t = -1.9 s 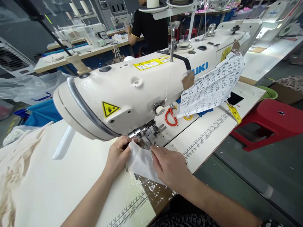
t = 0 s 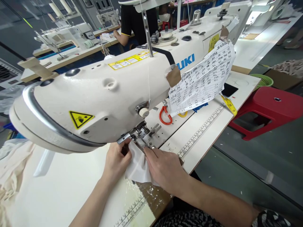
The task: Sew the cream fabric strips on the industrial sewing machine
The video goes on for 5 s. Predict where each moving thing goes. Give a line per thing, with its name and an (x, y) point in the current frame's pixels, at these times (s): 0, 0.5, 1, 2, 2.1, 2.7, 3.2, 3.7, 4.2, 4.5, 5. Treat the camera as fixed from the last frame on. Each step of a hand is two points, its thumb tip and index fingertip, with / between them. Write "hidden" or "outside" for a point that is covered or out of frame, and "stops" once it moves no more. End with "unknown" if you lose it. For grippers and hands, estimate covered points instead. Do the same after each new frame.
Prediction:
wooden-handled awl: (143, 148) (144, 148) (144, 149) (145, 149) (145, 149) (148, 156) (164, 180) (163, 175) (157, 172) (156, 172) (150, 165)
sheer cream fabric strip: (138, 165) (136, 165) (136, 165) (136, 165) (136, 165) (139, 173) (153, 183) (155, 184) (153, 178) (151, 171) (144, 164)
left hand: (128, 150)/(131, 143) (130, 144)/(130, 145) (129, 145)/(130, 145) (127, 145)/(129, 143) (127, 145)/(129, 143) (127, 151)/(136, 147) (138, 161)/(140, 147) (139, 163)/(140, 146) (142, 167)/(142, 148) (143, 170)/(143, 151) (138, 163)/(139, 147)
right hand: (150, 158)/(145, 150) (149, 156)/(145, 151) (149, 157)/(145, 151) (149, 157)/(145, 151) (149, 157)/(145, 150) (157, 164)/(151, 159) (174, 183)/(161, 175) (171, 178)/(160, 172) (167, 174)/(156, 167) (165, 175)/(154, 168) (158, 169)/(149, 162)

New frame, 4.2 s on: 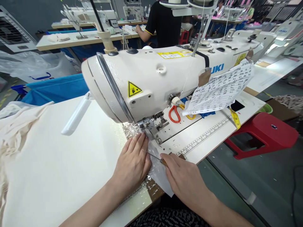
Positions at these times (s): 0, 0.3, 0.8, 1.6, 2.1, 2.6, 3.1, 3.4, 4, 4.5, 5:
wooden-handled awl: (161, 161) (159, 161) (154, 154) (165, 163) (177, 159) (177, 159) (173, 157) (152, 151) (150, 151) (149, 143) (149, 162)
sheer cream fabric strip: (157, 165) (156, 159) (149, 151) (149, 149) (136, 134) (133, 132) (127, 129) (125, 127) (124, 126) (124, 124) (116, 118)
left hand: (148, 153)/(150, 137) (149, 156)/(151, 140) (145, 149)/(148, 136) (149, 152)/(149, 139) (147, 154)/(149, 140) (149, 155)/(150, 140) (147, 152)/(148, 137) (145, 147)/(145, 135) (142, 146)/(146, 134) (141, 144)/(142, 133) (120, 161)/(125, 153)
right hand: (169, 165)/(160, 156) (168, 165)/(158, 157) (161, 159)/(153, 151) (168, 166)/(160, 160) (177, 163)/(175, 169) (177, 163)/(172, 165) (174, 161)/(167, 149) (157, 163)/(147, 153) (151, 157)/(143, 148) (151, 156)/(144, 145) (153, 171)/(144, 156)

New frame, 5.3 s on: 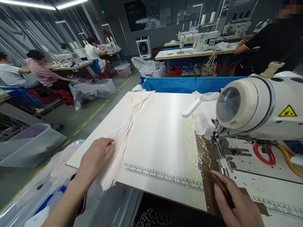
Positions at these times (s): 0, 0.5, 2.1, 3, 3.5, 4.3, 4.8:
wooden-handled awl: (214, 177) (211, 173) hidden hidden hidden outside (257, 226)
sheer cream fabric strip: hidden (124, 143) (234, 201) (232, 193) (235, 188) (238, 188) (229, 192)
left hand: (116, 145)/(115, 144) (124, 147)/(125, 150) (219, 171)/(217, 150) (218, 161)/(221, 151) (221, 166)/(222, 153) (223, 165)/(222, 152) (211, 153)/(218, 148)
right hand: (216, 185)/(211, 171) (202, 172)/(194, 164) unknown

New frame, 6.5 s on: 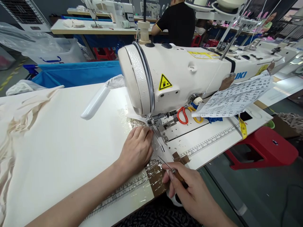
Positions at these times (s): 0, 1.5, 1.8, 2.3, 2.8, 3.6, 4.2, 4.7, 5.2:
wooden-handled awl: (174, 171) (162, 138) (160, 138) (160, 138) (161, 138) (172, 192) (193, 198) (192, 180) (182, 174)
sheer cream fabric strip: (160, 153) (158, 148) (157, 148) (156, 146) (156, 144) (162, 173) (176, 178) (178, 185) (171, 181)
left hand: (150, 142)/(153, 132) (151, 130)/(149, 130) (150, 130)/(150, 129) (150, 130)/(149, 128) (147, 128)/(147, 128) (142, 140)/(154, 135) (151, 146)/(157, 133) (148, 143)/(154, 131) (149, 140)/(153, 131)
right hand: (170, 175)/(160, 169) (164, 146)/(158, 139) (164, 146)/(159, 139) (162, 145)/(158, 138) (163, 145)/(158, 139) (176, 198)/(169, 183) (195, 198)/(184, 195) (185, 186)/(178, 186) (181, 179)/(172, 176)

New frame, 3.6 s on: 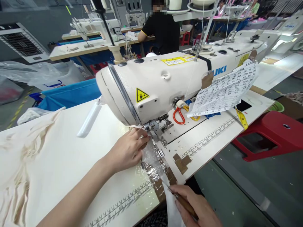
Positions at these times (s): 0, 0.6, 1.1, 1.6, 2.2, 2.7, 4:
wooden-handled awl: (177, 195) (197, 199) (195, 181) (183, 176) (175, 163) (168, 155) (153, 182)
sheer cream fabric strip: (163, 178) (178, 181) (180, 188) (173, 184) (166, 175) (162, 171) (149, 165)
left hand: (140, 148)/(152, 141) (150, 152)/(155, 138) (147, 150)/(152, 136) (147, 146)/(151, 136) (144, 144)/(150, 136) (143, 144)/(150, 135) (147, 134)/(147, 137)
right hand: (181, 202)/(172, 187) (200, 199)/(188, 198) (188, 188)/(182, 188) (183, 181)/(175, 179) (174, 168)/(167, 167) (169, 160)/(162, 157) (156, 180)/(146, 172)

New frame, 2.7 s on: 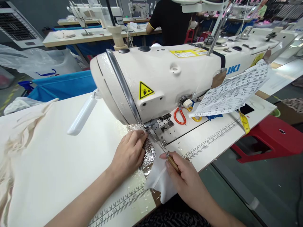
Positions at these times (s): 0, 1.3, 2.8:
wooden-handled awl: (168, 156) (152, 187) (174, 150)
sheer cream fabric strip: (160, 174) (147, 166) (158, 153)
left hand: (141, 144)/(149, 134) (146, 133)/(145, 136) (157, 214)/(167, 198)
right hand: (169, 162)/(161, 158) (155, 186)/(144, 176) (178, 157)/(169, 145)

